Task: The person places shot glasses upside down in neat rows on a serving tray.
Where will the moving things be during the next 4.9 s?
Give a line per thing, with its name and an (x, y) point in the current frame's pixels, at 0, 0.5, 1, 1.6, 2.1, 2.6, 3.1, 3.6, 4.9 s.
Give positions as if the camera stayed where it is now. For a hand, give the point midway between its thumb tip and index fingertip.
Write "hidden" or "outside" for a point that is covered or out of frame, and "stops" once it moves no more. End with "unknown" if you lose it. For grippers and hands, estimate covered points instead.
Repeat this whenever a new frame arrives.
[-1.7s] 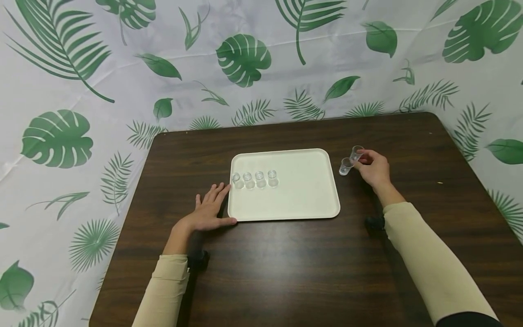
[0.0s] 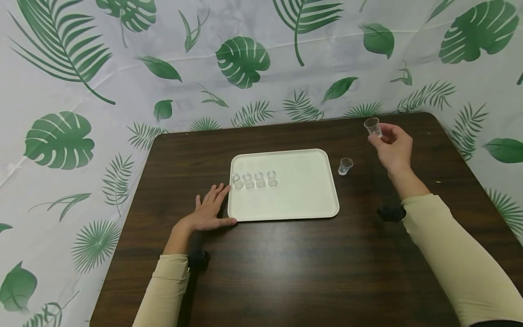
clear shot glass: (373, 127) (337, 132) (301, 154) (287, 175) stops
right hand: (374, 132) (343, 133) (305, 153) (287, 170) (285, 174) (288, 171) (322, 147) (368, 150) (345, 170)

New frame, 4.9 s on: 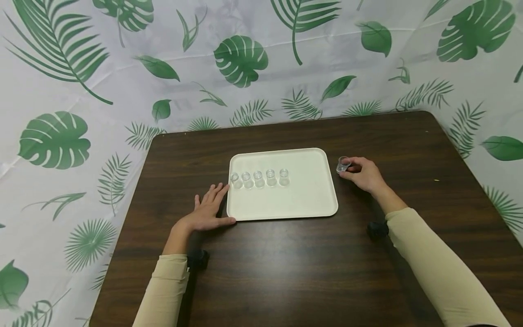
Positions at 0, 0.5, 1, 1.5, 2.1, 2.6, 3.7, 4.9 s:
clear shot glass: (343, 164) (343, 165) (343, 165) (346, 164) (353, 157) (343, 147) (298, 175) (297, 176)
right hand: (344, 168) (345, 169) (345, 169) (346, 167) (352, 162) (346, 151) (300, 170) unknown

